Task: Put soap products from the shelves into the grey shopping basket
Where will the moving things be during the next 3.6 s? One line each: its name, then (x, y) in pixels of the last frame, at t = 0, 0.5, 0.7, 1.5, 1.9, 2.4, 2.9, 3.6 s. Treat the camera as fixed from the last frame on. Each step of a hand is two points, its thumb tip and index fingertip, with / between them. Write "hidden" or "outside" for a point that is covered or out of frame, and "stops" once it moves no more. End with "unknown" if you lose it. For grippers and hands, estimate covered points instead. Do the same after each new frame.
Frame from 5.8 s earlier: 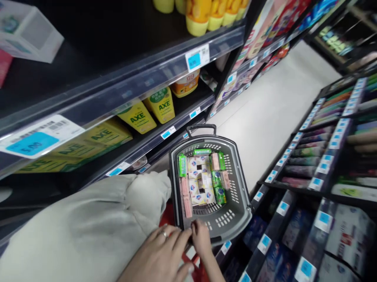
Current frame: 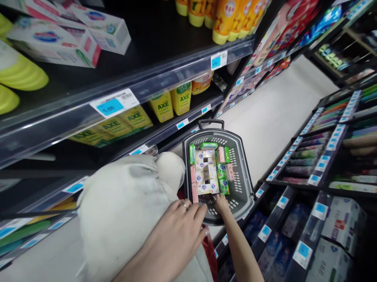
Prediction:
left hand: (205, 228)/(206, 208) (204, 226)/(205, 207) (204, 224)/(205, 206) (201, 226)/(205, 208) (202, 223)/(205, 206) stops
right hand: (219, 201)/(217, 197) (218, 198)/(223, 196) (217, 198)/(220, 195) (210, 204)/(217, 200) (205, 205)/(212, 200) (207, 201)/(214, 196) (207, 202)/(214, 197) (203, 203)/(211, 198)

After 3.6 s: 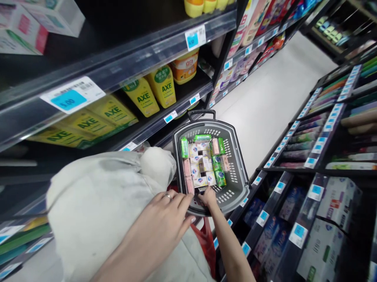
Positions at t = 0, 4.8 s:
left hand: (187, 214)/(192, 198) (190, 207)/(194, 193)

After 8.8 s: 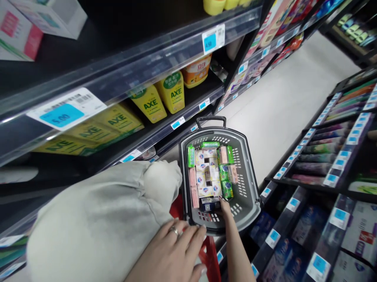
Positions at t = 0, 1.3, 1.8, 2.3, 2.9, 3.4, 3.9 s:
left hand: (199, 260)/(205, 230) (200, 258)/(204, 230) (201, 258)/(205, 230) (197, 255)/(204, 229) (192, 275)/(195, 243) (188, 280)/(191, 251) (189, 280)/(191, 253)
right hand: (219, 198)/(218, 199) (216, 202)/(219, 200) (227, 201)/(227, 200) (243, 210)/(240, 208) (275, 242)/(270, 235) (231, 241)/(236, 224) (232, 224)/(233, 219)

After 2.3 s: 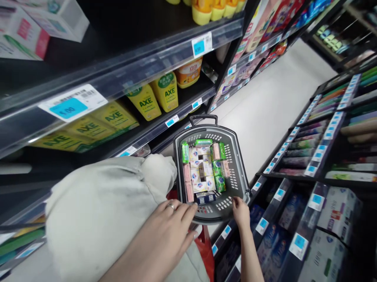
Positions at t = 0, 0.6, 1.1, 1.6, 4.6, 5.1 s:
left hand: (190, 229)/(196, 209) (186, 242)/(189, 218) (183, 244)/(185, 224) (184, 245)/(185, 226) unknown
right hand: (234, 200)/(232, 199) (261, 223)/(258, 219) (224, 229)/(228, 213) (224, 212)/(225, 208) unknown

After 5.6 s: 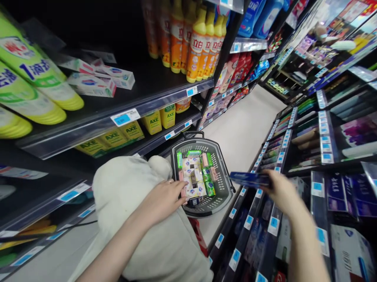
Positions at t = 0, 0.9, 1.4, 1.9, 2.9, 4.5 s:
dark blue toothpaste box: (251, 179) (197, 201) stops
right hand: (265, 188)/(263, 174) (207, 204)/(203, 197) (202, 203)/(199, 194) (203, 206)/(199, 195) (205, 203)/(201, 194) (199, 204)/(203, 196)

